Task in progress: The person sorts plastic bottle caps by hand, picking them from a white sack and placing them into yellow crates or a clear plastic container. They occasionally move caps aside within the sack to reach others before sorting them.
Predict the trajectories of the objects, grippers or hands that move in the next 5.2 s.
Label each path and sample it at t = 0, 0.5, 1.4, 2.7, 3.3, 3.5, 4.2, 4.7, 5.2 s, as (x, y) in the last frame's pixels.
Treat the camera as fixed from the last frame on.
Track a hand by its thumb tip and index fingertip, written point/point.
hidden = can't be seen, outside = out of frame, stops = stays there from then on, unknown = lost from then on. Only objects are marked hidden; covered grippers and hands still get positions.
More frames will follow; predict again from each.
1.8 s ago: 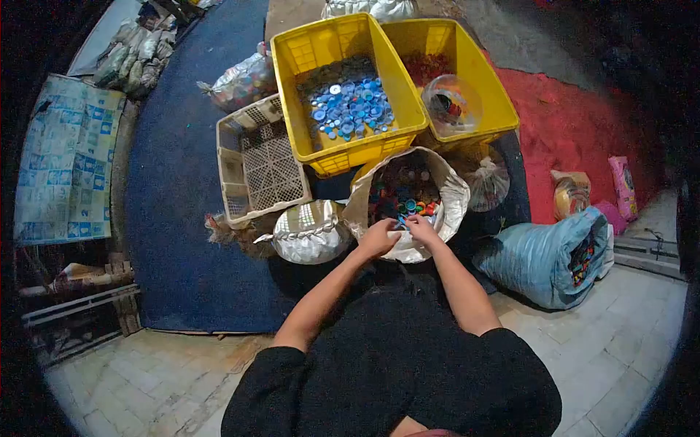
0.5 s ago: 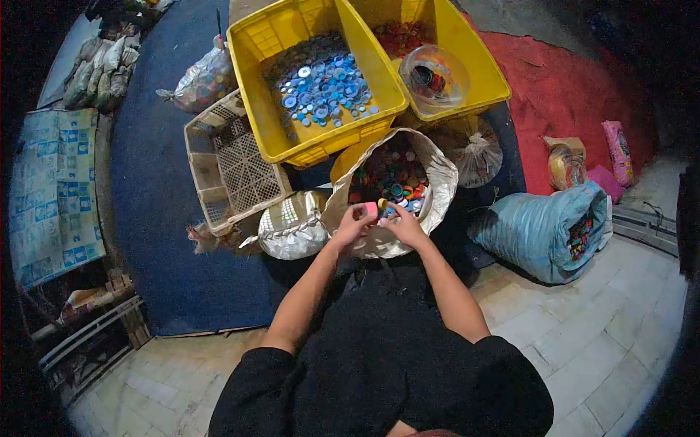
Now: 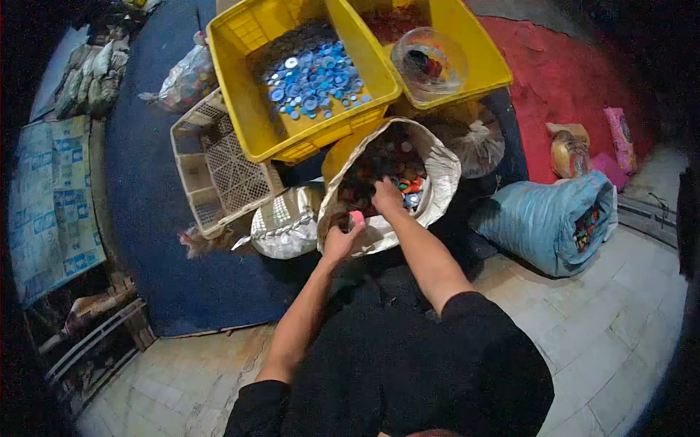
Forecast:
pink cap: (357, 219) (358, 212) (353, 234) hidden hidden hidden hidden hidden hidden
large black lid: hidden (372, 220) (365, 241) (463, 60) hidden hidden hidden hidden hidden
left hand: (363, 224)/(351, 224) (354, 215)/(366, 215) (368, 239)/(363, 232) (448, 46)/(471, 61) (390, 203)/(387, 203) (385, 220)/(378, 216) (375, 181)/(370, 179) (365, 162)/(361, 163) (370, 222)/(372, 221)
right hand: (375, 193)/(379, 184) (382, 220)/(385, 208) (362, 148)/(369, 137) (493, 66)/(481, 69) (413, 171)/(413, 167) (391, 177)/(392, 171) (390, 184)/(392, 178) (406, 212)/(408, 190) (421, 186)/(409, 174)

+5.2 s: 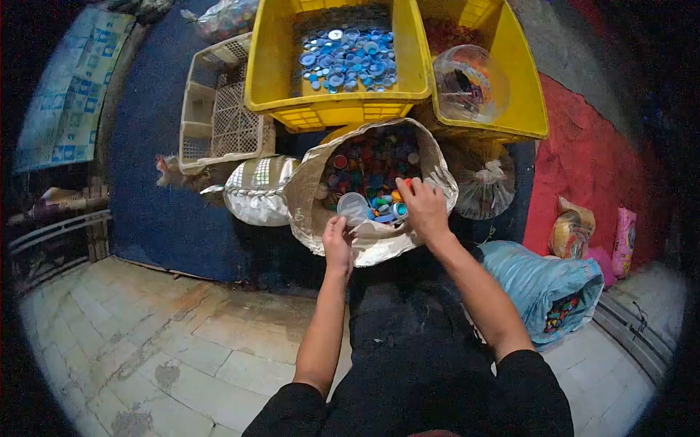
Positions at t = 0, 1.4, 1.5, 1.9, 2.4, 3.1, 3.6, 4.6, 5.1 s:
translucent plastic lid: (352, 208) (333, 238) (336, 233) hidden hidden (369, 203) hidden hidden hidden
large red cap: hidden (344, 237) (347, 236) (360, 210) (351, 235) (368, 207) (401, 207) (474, 80) (474, 80)
white cap: hidden hidden hidden hidden hidden (390, 188) (407, 195) (480, 76) (480, 76)
left hand: (342, 217)/(345, 217) (343, 237)/(330, 228) (346, 234)/(332, 223) (358, 208)/(348, 202) (349, 225)/(343, 221) (370, 212)/(366, 204) (416, 206)/(427, 198) (396, 159)/(381, 145) (368, 239)/(364, 219)
right hand: (411, 200)/(403, 182) (364, 188)/(367, 182) (369, 193)/(372, 190) (395, 192)/(394, 181) (336, 196)/(335, 185) (407, 209)/(407, 194) (446, 229)/(444, 213) (486, 164)/(490, 155) (379, 188)/(382, 179)

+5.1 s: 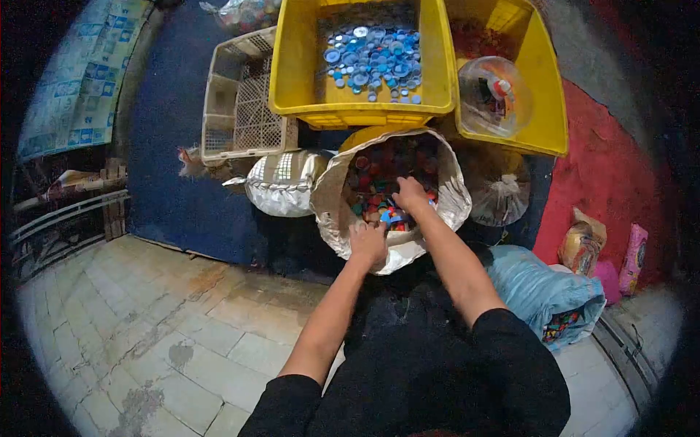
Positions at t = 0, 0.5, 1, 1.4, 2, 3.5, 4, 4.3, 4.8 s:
handful of blue caps: hidden (421, 201) (424, 211) (399, 202) (389, 170) hidden hidden hidden hidden
handful of blue caps: hidden hidden hidden (356, 200) (349, 219) hidden hidden hidden hidden
left hand: (382, 241)/(381, 222) (375, 211)/(369, 204) (367, 198)/(362, 197) (355, 200)/(359, 203) (340, 218)/(354, 217) (345, 101)/(363, 117) (383, 197)/(381, 183) (379, 194)/(381, 180) (366, 187)/(370, 173)
right hand: (397, 193)/(400, 184) (417, 201)/(420, 203) (414, 213)/(419, 212) (399, 199)/(396, 196) (392, 172)/(390, 165) (409, 120)/(402, 124) (387, 195)/(402, 181) (389, 199)/(400, 195) (408, 167)/(414, 167)

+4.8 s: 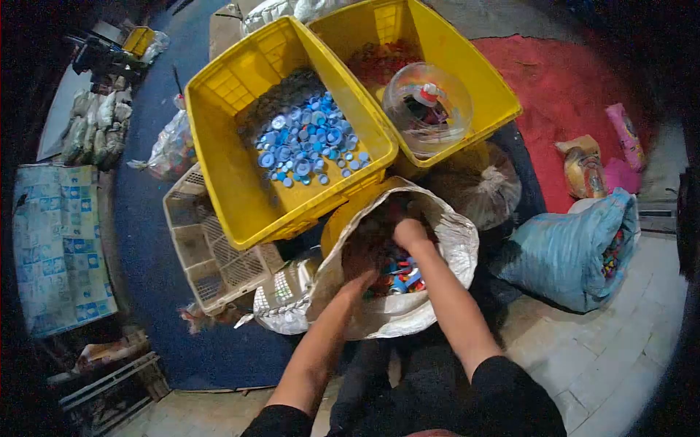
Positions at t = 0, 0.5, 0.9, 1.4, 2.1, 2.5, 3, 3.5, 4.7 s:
orange cap: hidden hidden hidden hidden (409, 286) (409, 286) (397, 268) hidden hidden
handful of blue caps: hidden hidden hidden hidden (346, 294) (356, 306) (345, 328) (352, 323) (372, 300)
handful of blue caps: hidden hidden hidden hidden (425, 306) (420, 280) (415, 261) (412, 249) (412, 282)
left hand: (365, 270)/(361, 255) (378, 224)/(371, 216) (390, 228)/(383, 222) (392, 231)/(386, 226) (320, 286)/(354, 276) (334, 301)/(355, 287) (353, 324)/(349, 317) (343, 310)/(358, 308) (354, 289)/(375, 289)
right hand: (391, 228)/(398, 223) (392, 212)/(392, 199) (403, 210)/(407, 205) (399, 210)/(403, 203) (437, 276)/(402, 269) (407, 298)/(398, 280) (401, 252)/(404, 246) (410, 251)/(407, 245) (412, 276)/(398, 273)

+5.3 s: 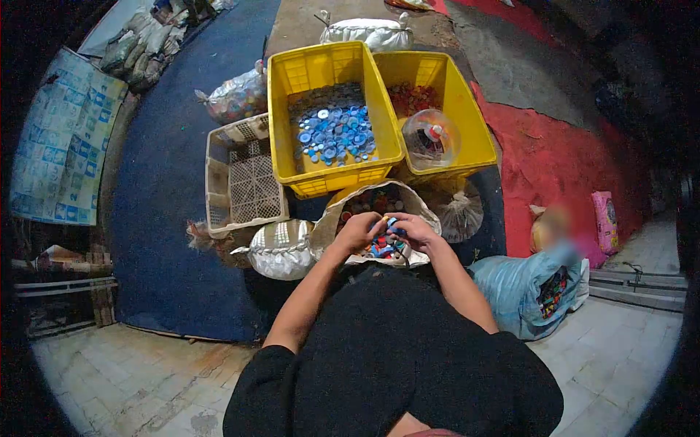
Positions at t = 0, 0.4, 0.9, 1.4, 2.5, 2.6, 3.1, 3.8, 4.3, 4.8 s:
handful of blue caps: (353, 210) (347, 190) (339, 163) hidden hidden hidden hidden hidden hidden hidden
handful of blue caps: (395, 227) (406, 223) (374, 160) hidden hidden hidden hidden hidden hidden hidden
handful of blue caps: hidden hidden hidden hidden hidden hidden hidden (390, 235) (391, 236) (405, 245)
left hand: (384, 224)/(381, 221) (373, 219)/(371, 222) (320, 156)/(342, 161) (340, 218)/(345, 222) (369, 249)/(364, 247) (370, 242)/(368, 237) (374, 239)/(367, 232) (369, 235)/(369, 233) (361, 237)/(361, 238) (367, 243)/(359, 240)
right hand: (394, 226)/(386, 217) (409, 220)/(403, 211) (397, 152)/(380, 157) (409, 224)/(403, 227) (388, 246)/(391, 244) (390, 233)/(392, 229) (394, 229)/(398, 228) (394, 231)/(391, 235) (388, 234)/(387, 235) (403, 237)/(403, 240)

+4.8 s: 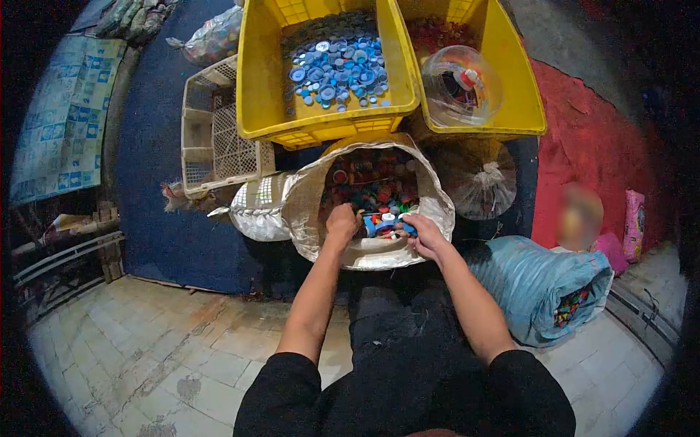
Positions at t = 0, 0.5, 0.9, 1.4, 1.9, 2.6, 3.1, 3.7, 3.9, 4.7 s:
handful of blue caps: (408, 228) (381, 211) (383, 213) (387, 217) (397, 233) hidden hidden hidden hidden hidden
handful of blue caps: (360, 214) (341, 225) (339, 225) (344, 233) (355, 236) hidden hidden hidden hidden hidden
thin white stick: hidden hidden (358, 226) hidden hidden hidden hidden hidden hidden (365, 208)
left hand: (361, 215)/(352, 210) (351, 226)/(342, 226) (352, 226)/(337, 223) (337, 219)/(351, 224) (349, 215)/(362, 227) (297, 192)/(306, 185) (347, 238)/(344, 225) (340, 238)/(334, 228) (335, 226)/(330, 227) (343, 242)/(350, 228)
right hand: (407, 217)/(405, 221) (372, 214)/(382, 212) (368, 205)/(373, 201) (386, 213)/(392, 210) (395, 228)/(395, 220) (383, 200)/(389, 188) (374, 221)/(376, 215) (370, 213)/(375, 202) (360, 216)/(367, 205) (375, 218)/(378, 216)

